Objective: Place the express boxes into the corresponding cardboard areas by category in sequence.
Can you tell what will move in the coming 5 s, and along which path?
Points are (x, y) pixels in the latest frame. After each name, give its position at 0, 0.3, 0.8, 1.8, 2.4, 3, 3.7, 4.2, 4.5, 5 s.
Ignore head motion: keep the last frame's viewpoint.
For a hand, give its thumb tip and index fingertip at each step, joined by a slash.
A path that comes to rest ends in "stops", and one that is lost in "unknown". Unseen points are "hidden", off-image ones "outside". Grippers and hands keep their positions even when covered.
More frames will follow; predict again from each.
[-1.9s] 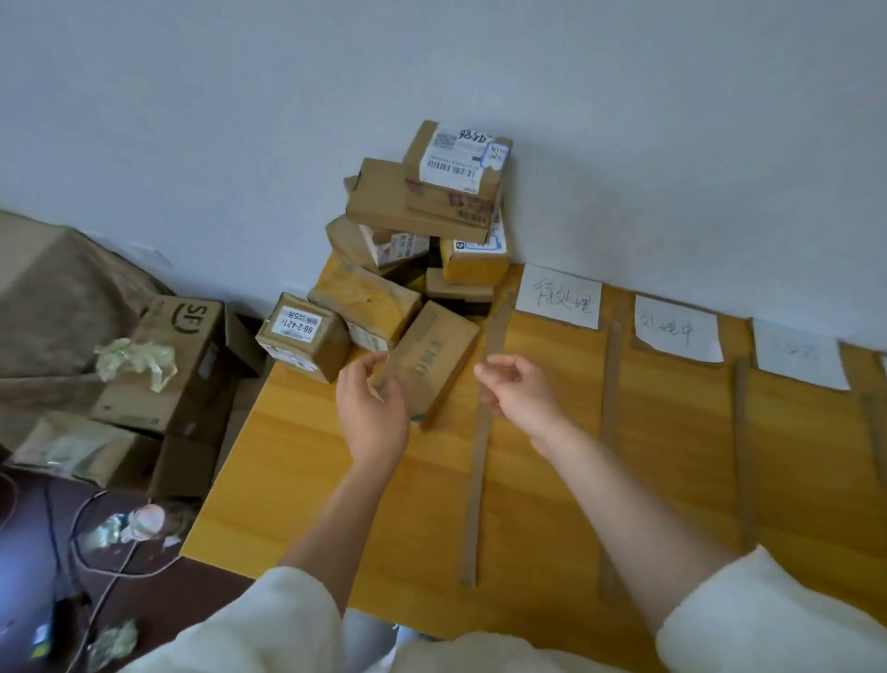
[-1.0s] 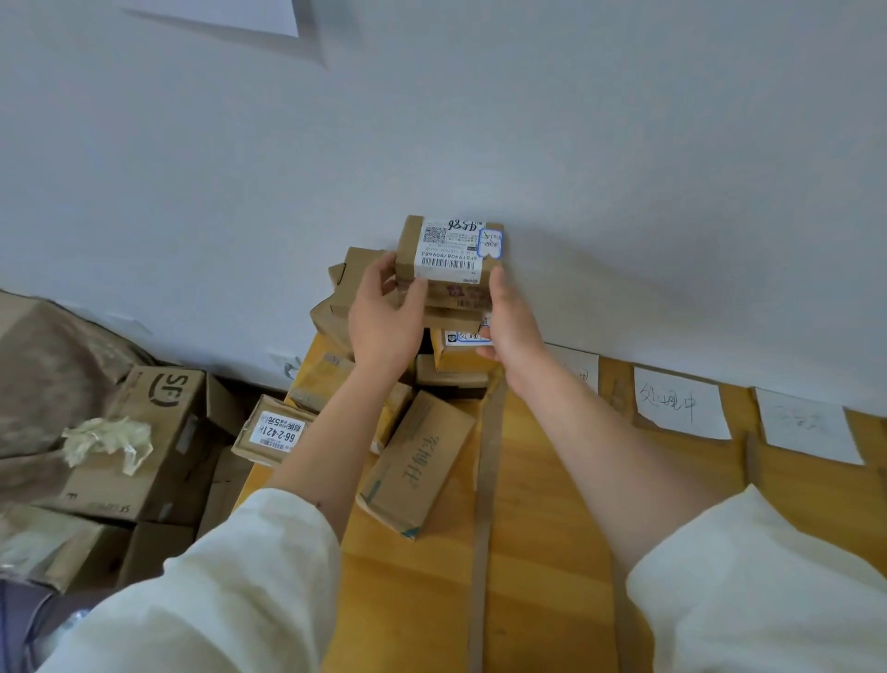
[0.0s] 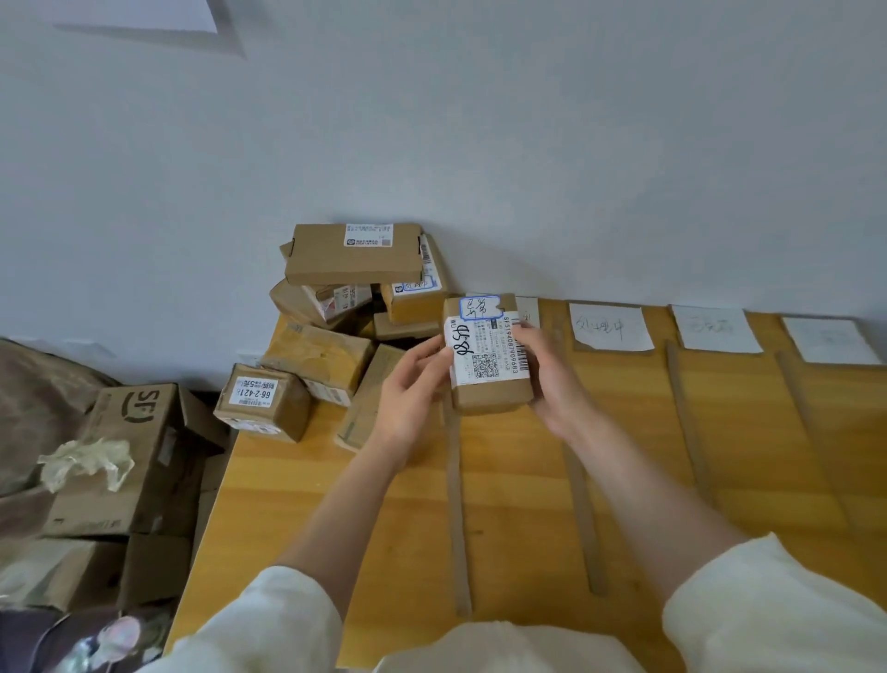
small brown box with black handwritten number: (488, 352) (511, 382) (623, 430) (878, 403) (864, 389) stops
left hand: (452, 352)/(446, 339) (473, 386)/(471, 372) (561, 440)/(558, 427) (733, 439)/(711, 420) (775, 461)/(754, 437) (762, 454)/(743, 440) (606, 466)/(597, 459) (463, 440)/(456, 425) (405, 402)/(400, 385) (319, 284)/(282, 258)
right hand: (506, 332)/(489, 329) (515, 373)/(517, 348) (647, 422)/(633, 419) outside outside (827, 416)/(829, 424) (656, 445)/(666, 463) (517, 434)/(520, 439) (457, 384)/(458, 388) (406, 253)/(415, 264)

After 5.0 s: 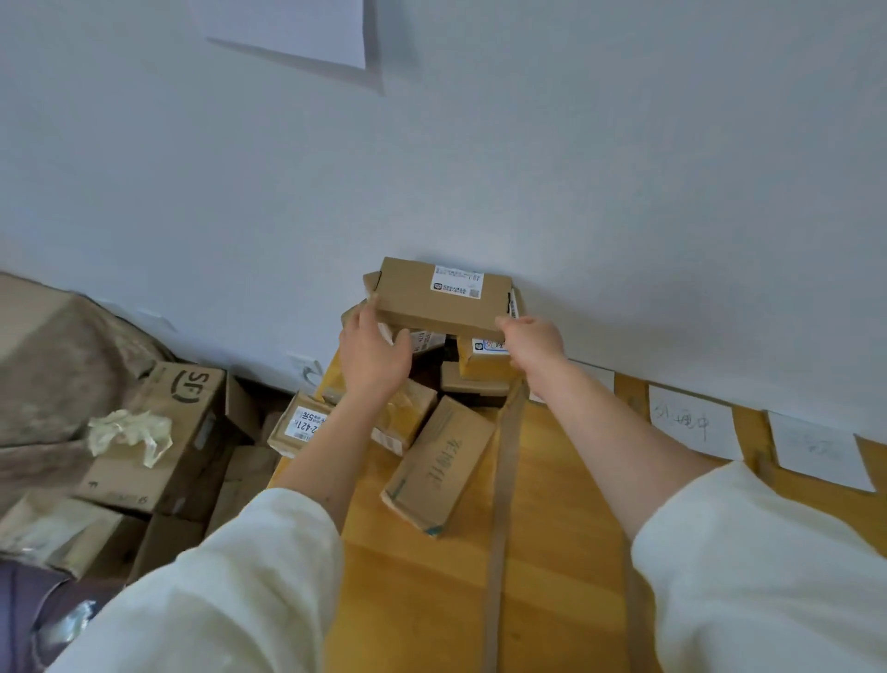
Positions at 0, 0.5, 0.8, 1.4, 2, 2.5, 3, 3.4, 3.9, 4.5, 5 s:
flat brown cardboard box: (443, 297) (444, 300) (452, 311) (536, 394) (606, 485) (627, 521) (646, 522) (713, 540) (847, 599) (865, 539) (841, 523)
left hand: (403, 331)/(370, 295) (404, 317)/(374, 288) (405, 330)/(379, 299) (470, 396)/(459, 382) (565, 481)/(566, 474) (581, 508)/(579, 494) (612, 519)/(594, 497) (689, 565)/(660, 534) (731, 600)/(705, 576) (759, 616)/(721, 583) (761, 621)/(721, 588)
right hand: (500, 316)/(504, 325) (506, 316)/(508, 327) (521, 320)/(524, 331) (631, 474)/(635, 432) (753, 543)/(733, 521) (754, 589)/(764, 539) (780, 577)/(756, 575) (751, 595)/(744, 572) outside outside (874, 553)/(858, 548)

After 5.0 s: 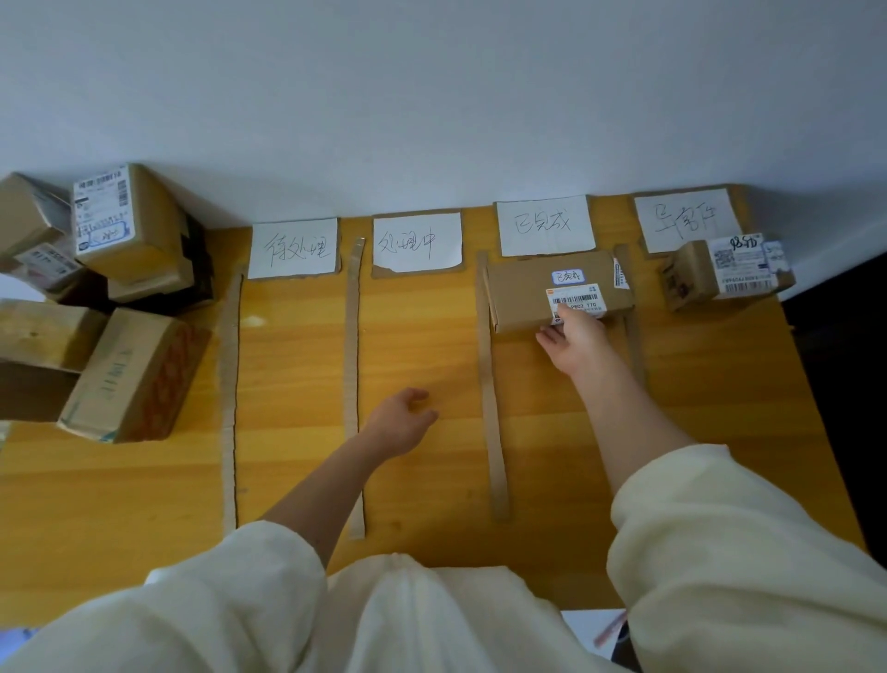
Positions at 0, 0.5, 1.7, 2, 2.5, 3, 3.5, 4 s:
yellowish box with large white shipping label: (127, 221) (127, 221) (127, 221) (127, 221) (127, 221) (124, 223) (122, 216) (120, 239)
left hand: (436, 407)/(425, 390) (436, 413)/(427, 397) (368, 421)/(369, 408) (268, 415)/(278, 402) (80, 376)/(87, 357) (46, 267)/(34, 246) (62, 254)/(64, 238) (33, 291)/(42, 273)
right hand: (552, 309)/(556, 309) (549, 333)/(548, 336) (467, 332)/(463, 329) (330, 360)/(327, 365) (160, 348)/(161, 350) (107, 228)/(160, 222) (115, 225)/(147, 218) (131, 264)/(154, 262)

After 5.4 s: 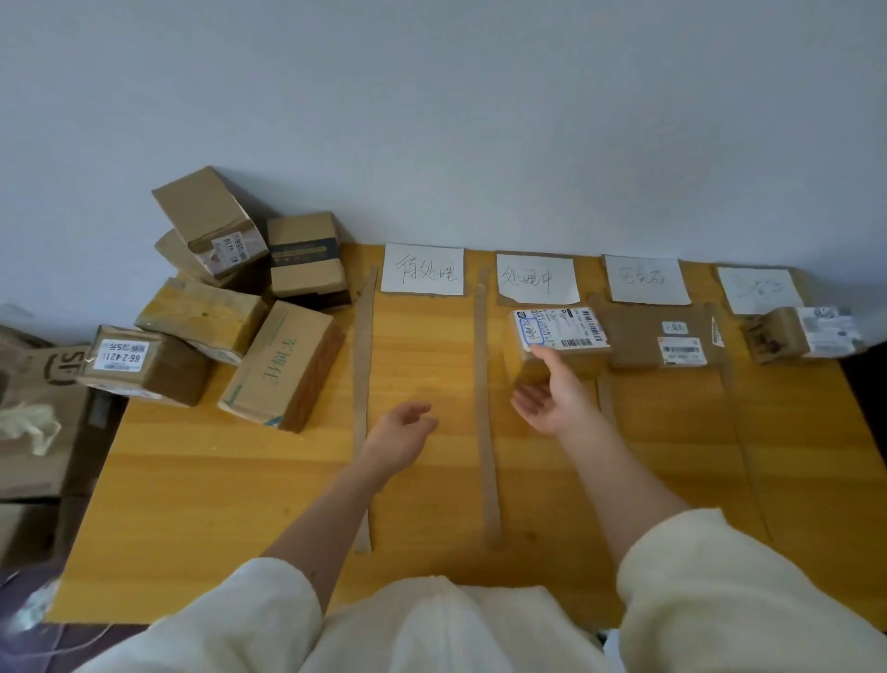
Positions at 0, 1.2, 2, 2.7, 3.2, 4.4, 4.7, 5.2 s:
yellowish box with large white shipping label: (560, 343) (551, 323) stops
brown box with green print and red-patterned tape: (283, 365) (283, 365) (283, 367) (295, 382) (323, 391) (444, 364) (451, 356) (459, 366)
left hand: (434, 410)/(430, 402) (355, 422)/(358, 414) (219, 411)/(214, 394) (228, 472)/(231, 456) (229, 480)/(232, 459) (413, 447)/(373, 345) (420, 436)/(367, 348) (437, 440)/(392, 369)
right hand: (523, 348)/(529, 369) (398, 393)/(399, 394) (273, 401)/(309, 383) (230, 428)/(320, 362) (271, 418)/(349, 382) (430, 382)/(447, 377) (445, 375)/(452, 374) (456, 386)/(470, 378)

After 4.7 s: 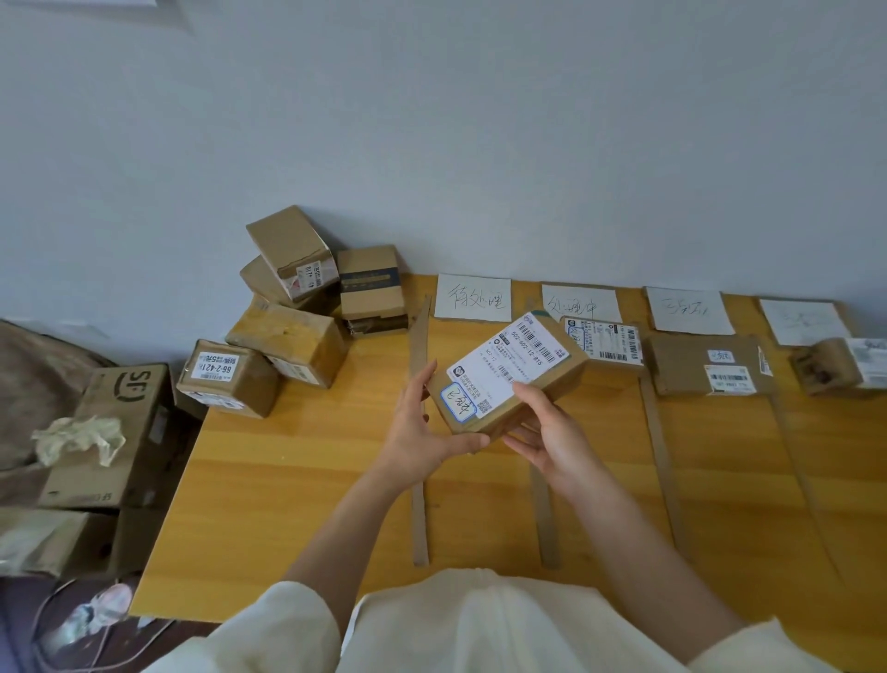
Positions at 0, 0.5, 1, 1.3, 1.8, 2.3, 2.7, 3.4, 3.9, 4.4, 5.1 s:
brown box with green print and red-patterned tape: (507, 376) (515, 386) (589, 410) (687, 441) (755, 452) (759, 364) (721, 356) stops
left hand: (493, 443)/(438, 364) (508, 447)/(459, 384) (520, 424)/(495, 402) (578, 449)/(555, 425) (631, 467)/(601, 443) (632, 457)/(603, 435) (615, 451)/(589, 433) (569, 455)/(550, 441) (409, 456)/(401, 448) (267, 461)/(254, 452) (256, 479)/(242, 464)
right hand: (512, 388)/(514, 390) (521, 400)/(529, 395) (610, 422)/(604, 422) (720, 444)/(701, 450) (798, 454)/(782, 455) (788, 366)/(774, 384) (746, 361)/(733, 380) (633, 415)/(634, 432) (426, 428)/(436, 437) (245, 414)/(278, 367) (212, 402)/(228, 339)

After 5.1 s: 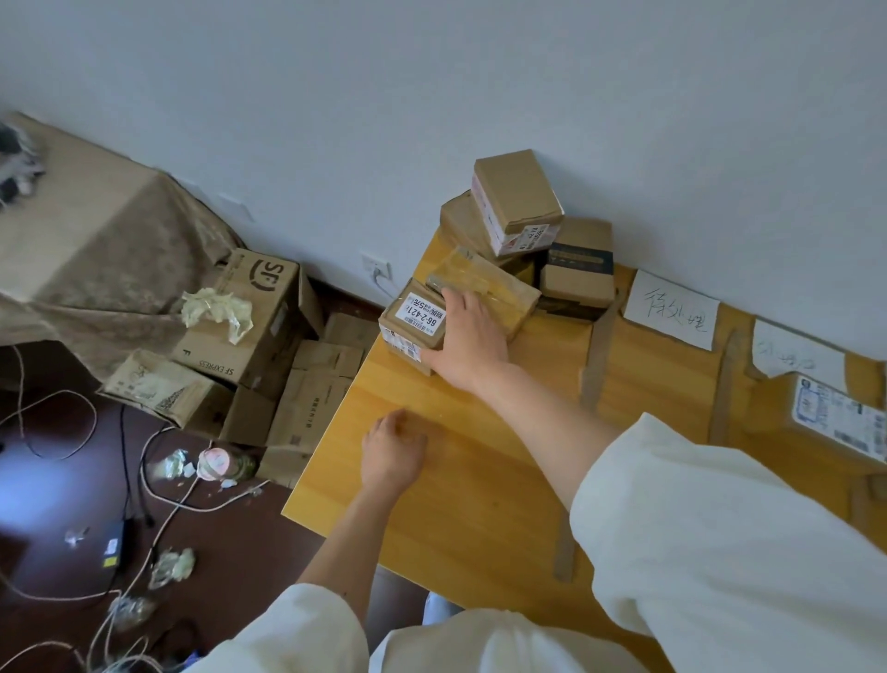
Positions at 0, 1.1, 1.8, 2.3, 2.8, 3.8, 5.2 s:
small brown box with 66-2-421 label: (417, 326) (614, 410) (737, 543) (736, 450) (783, 471) outside outside
left hand: (422, 432)/(405, 409) (563, 396)/(554, 393) (746, 554)/(737, 462) (755, 474)/(681, 436) (775, 467)/(714, 453) outside outside/(871, 578)
right hand: (417, 348)/(444, 286) (686, 452)/(693, 434) (760, 506)/(773, 425) (835, 503)/(800, 490) (811, 504)/(771, 491) outside outside

